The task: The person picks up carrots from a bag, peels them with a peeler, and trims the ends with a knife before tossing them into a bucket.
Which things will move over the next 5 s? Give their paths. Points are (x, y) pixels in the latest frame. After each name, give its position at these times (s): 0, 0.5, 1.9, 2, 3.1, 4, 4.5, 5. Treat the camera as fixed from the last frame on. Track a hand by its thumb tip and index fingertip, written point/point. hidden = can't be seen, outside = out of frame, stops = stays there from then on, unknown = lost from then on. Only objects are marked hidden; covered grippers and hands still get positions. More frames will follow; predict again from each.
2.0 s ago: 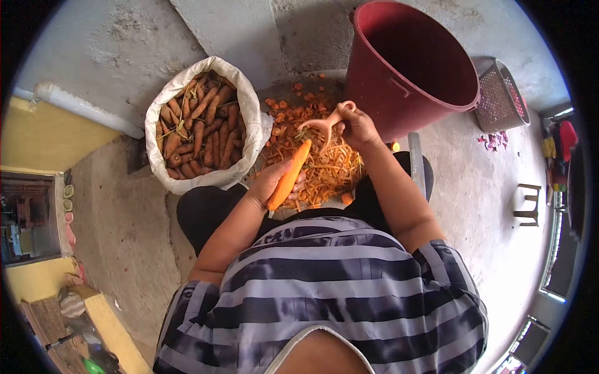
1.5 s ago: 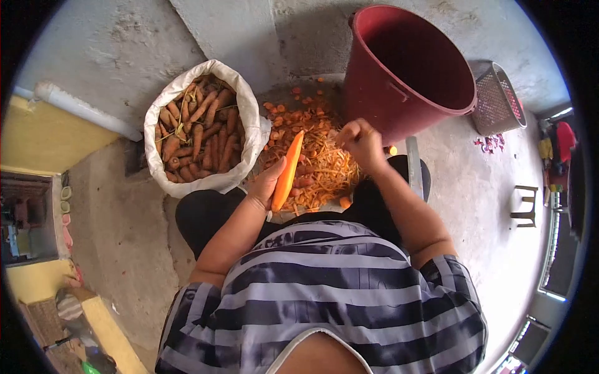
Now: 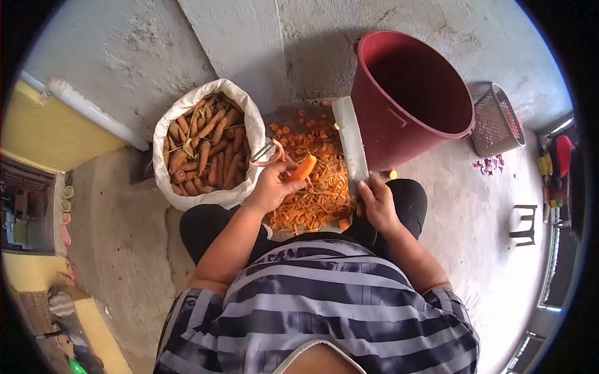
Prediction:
pink Y-shaped peeler: (274, 157) hidden (263, 151) (243, 151) (225, 124) (286, 159) (311, 162) (314, 157)
large knife with black handle: (354, 157) (300, 167) (371, 124) (398, 117) (395, 169) (405, 201) stops
long carrot: (301, 171) (296, 183) (359, 113) (385, 85) hidden hidden hidden hidden
short carrot with stem: hidden hidden hidden hidden hidden (300, 184) (308, 190) (281, 179)
left hand: (304, 180)/(303, 169) (295, 157)/(306, 161) (278, 158)/(275, 165) (259, 160)/(256, 165) (241, 136)/(233, 125) (285, 183)/(290, 167) (290, 194)/(301, 174) (274, 174)/(285, 175)
right hand: (358, 186)/(360, 186) (309, 207)/(332, 192) (371, 128)/(356, 124) (401, 103)/(380, 103) (375, 185)/(388, 175) (301, 169)/(287, 175) (310, 171)/(301, 177) (324, 176)/(326, 159)

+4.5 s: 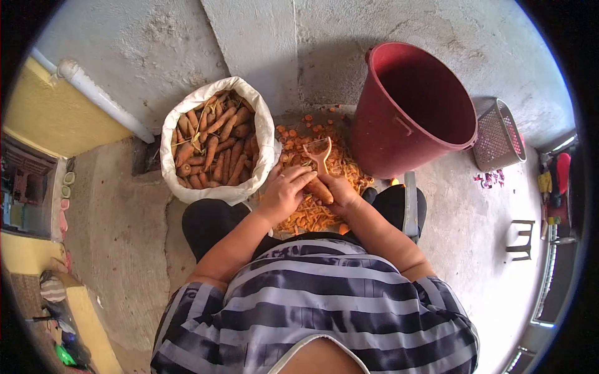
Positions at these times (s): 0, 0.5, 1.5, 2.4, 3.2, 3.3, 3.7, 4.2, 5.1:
pink Y-shaped peeler: (321, 162) (324, 157) (319, 179) (345, 157) (316, 179) (321, 172) (321, 177) (335, 162) (349, 157)
short carrot with stem: (316, 188) (291, 176) (302, 192) (301, 190) (303, 194) stops
left hand: (299, 191)/(312, 172) (285, 171)/(295, 172) (302, 178)/(313, 184) (296, 179)/(311, 182) (299, 175)/(311, 179) (302, 180)/(312, 183) (297, 175)/(311, 179) (298, 176)/(312, 179) (301, 181)/(314, 185)
right hand: (320, 170)/(310, 176) (334, 175)/(336, 160) (330, 155)/(339, 147) (363, 142)/(371, 138) (327, 159)/(333, 150) (333, 151)/(338, 146) (331, 156)/(338, 151) (346, 144)/(356, 140) (360, 140)/(369, 139)

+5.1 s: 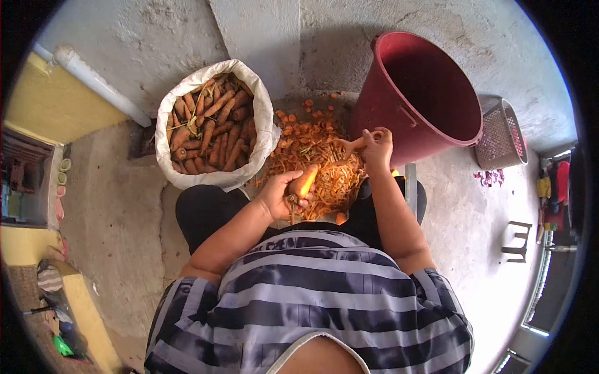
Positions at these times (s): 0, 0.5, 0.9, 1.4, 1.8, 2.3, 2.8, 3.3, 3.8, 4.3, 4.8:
pink Y-shaped peeler: (350, 146) (349, 147) (320, 165) (316, 174) (354, 153) (316, 177) (345, 152) (355, 147) (343, 149) (323, 166) (322, 174)
right hand: (363, 129)/(373, 128) (362, 128)/(371, 126) (328, 143)/(338, 137) (322, 146)/(335, 139) (368, 133)/(376, 135) (323, 143)/(332, 140) (359, 127)/(367, 129) (369, 126)/(376, 128) (354, 125)/(361, 126) (330, 133)/(337, 133) (326, 140)/(333, 142)

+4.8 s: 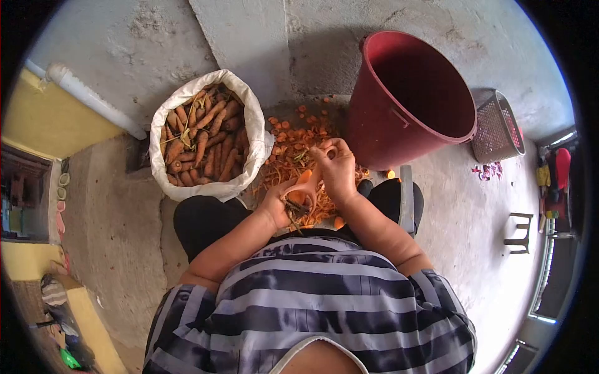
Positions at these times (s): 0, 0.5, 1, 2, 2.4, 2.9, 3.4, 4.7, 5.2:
pink Y-shaped peeler: (312, 183) (319, 173) (341, 153) (289, 176) (282, 163) (273, 159) hidden hidden (291, 164)
large knife with black handle: (406, 200) (406, 200) (406, 200) (404, 200) (386, 181) (335, 179) (298, 152) (293, 149) (317, 143)
short carrot with stem: (299, 189) (300, 191) (300, 189) (300, 177) (303, 172) (290, 165) (300, 176) (298, 174) (293, 192)
left hand: (291, 176)/(305, 176) (291, 177)/(305, 183) (295, 180)/(309, 184) (306, 185)/(308, 179) (309, 183)/(302, 181) (301, 170)/(295, 167) (299, 152)/(312, 161) (295, 159)/(307, 165) (297, 167)/(308, 168)
right hand: (314, 148)/(322, 149) (328, 137)/(335, 138) (355, 126)/(359, 130) (397, 226)/(415, 219) (384, 226)/(396, 215) (352, 215)/(362, 206) (312, 185)/(333, 177) (306, 179)/(324, 172) (314, 167)/(317, 167)

